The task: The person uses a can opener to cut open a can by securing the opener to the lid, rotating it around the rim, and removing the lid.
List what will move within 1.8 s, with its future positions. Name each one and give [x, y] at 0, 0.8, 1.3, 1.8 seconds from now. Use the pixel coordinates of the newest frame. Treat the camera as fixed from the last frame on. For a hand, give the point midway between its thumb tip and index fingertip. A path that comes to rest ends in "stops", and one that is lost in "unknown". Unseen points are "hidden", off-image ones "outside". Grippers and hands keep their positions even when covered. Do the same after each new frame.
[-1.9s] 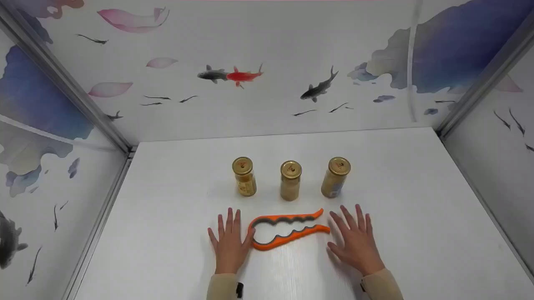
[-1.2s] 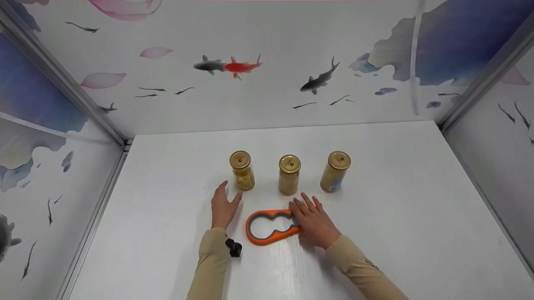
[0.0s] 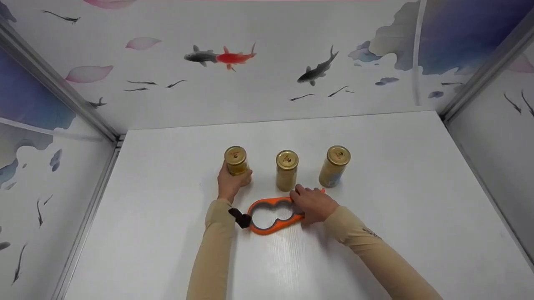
orange and gray jar opener: [283, 212] [283, 198] [283, 188] [284, 176]
glass jar with yellow contents: [239, 169] [234, 174] [232, 180] [232, 184]
gold jar lid: [235, 155] [230, 161] [230, 168] [229, 173]
left hand: [249, 166] [242, 170] [241, 176] [242, 181]
right hand: [303, 212] [299, 197] [301, 191] [302, 180]

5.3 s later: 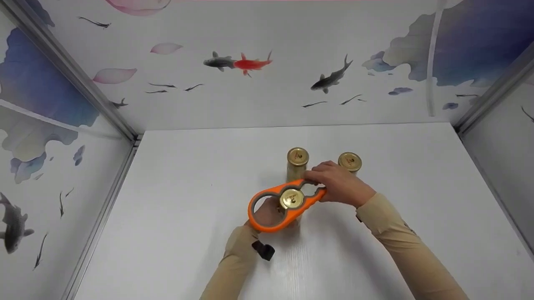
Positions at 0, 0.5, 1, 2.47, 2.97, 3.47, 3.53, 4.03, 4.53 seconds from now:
orange and gray jar opener: [290, 200] [296, 193] [311, 186] [330, 196] [326, 203] [327, 205] [327, 205] [325, 208] [319, 211]
glass jar with yellow contents: [289, 213] [290, 212] [283, 208] hidden hidden [248, 170] stops
gold jar lid: [291, 198] [298, 191] [313, 185] [332, 196] [328, 203] [329, 205] [329, 206] [328, 209] [320, 212]
left hand: [29, 226] [28, 225] [293, 210] unknown
right hand: [315, 191] [319, 184] [335, 183] [353, 201] [350, 206] [350, 209] [350, 210] [349, 212] [341, 215]

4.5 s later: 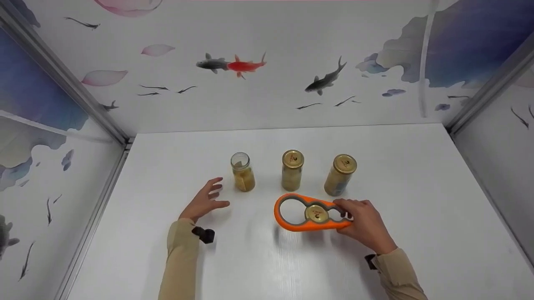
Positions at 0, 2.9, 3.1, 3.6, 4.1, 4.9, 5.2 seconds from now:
orange and gray jar opener: [315, 213] [286, 214] [286, 214] [290, 213] [306, 215] [312, 216] [312, 216]
gold jar lid: [316, 214] [288, 214] [287, 214] hidden hidden [261, 206] [254, 205]
right hand: [337, 217] [308, 215] [308, 216] [314, 218] [327, 222] [332, 225] [332, 226]

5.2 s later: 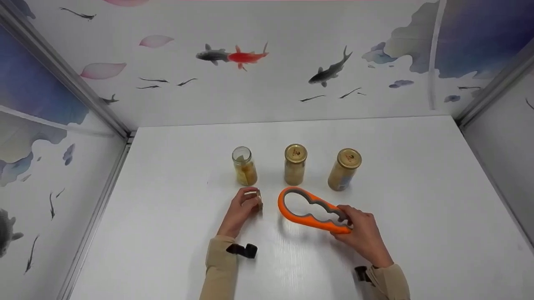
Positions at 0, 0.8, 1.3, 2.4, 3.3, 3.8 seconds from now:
orange and gray jar opener: [315, 212] [316, 213] [318, 212] [314, 195] [313, 190] [313, 189]
gold jar lid: [256, 200] [247, 197] [243, 196] stops
left hand: [263, 194] [255, 195] [253, 195] [252, 191] [288, 184] [299, 170]
right hand: [336, 221] [337, 222] [339, 222] [339, 202] [339, 197] [340, 195]

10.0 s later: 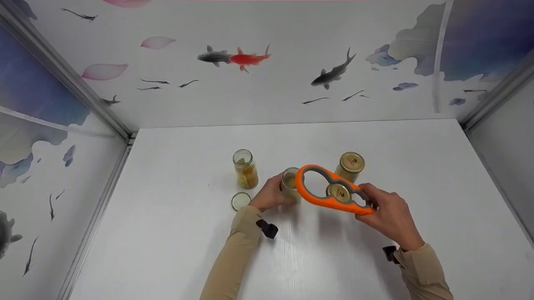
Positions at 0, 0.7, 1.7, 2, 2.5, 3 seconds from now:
orange and gray jar opener: [335, 191] [340, 194] [335, 197] [335, 198] [331, 202] [328, 204]
glass jar with pale contents: [291, 187] [287, 174] [291, 167] stops
gold jar lid: [338, 193] [342, 196] [337, 198] [337, 200] [332, 203] [330, 205]
left hand: [301, 190] [296, 179] [299, 169] [296, 169] [290, 179] [298, 194]
right hand: [361, 204] [363, 207] [358, 209] [358, 211] [354, 214] [350, 215]

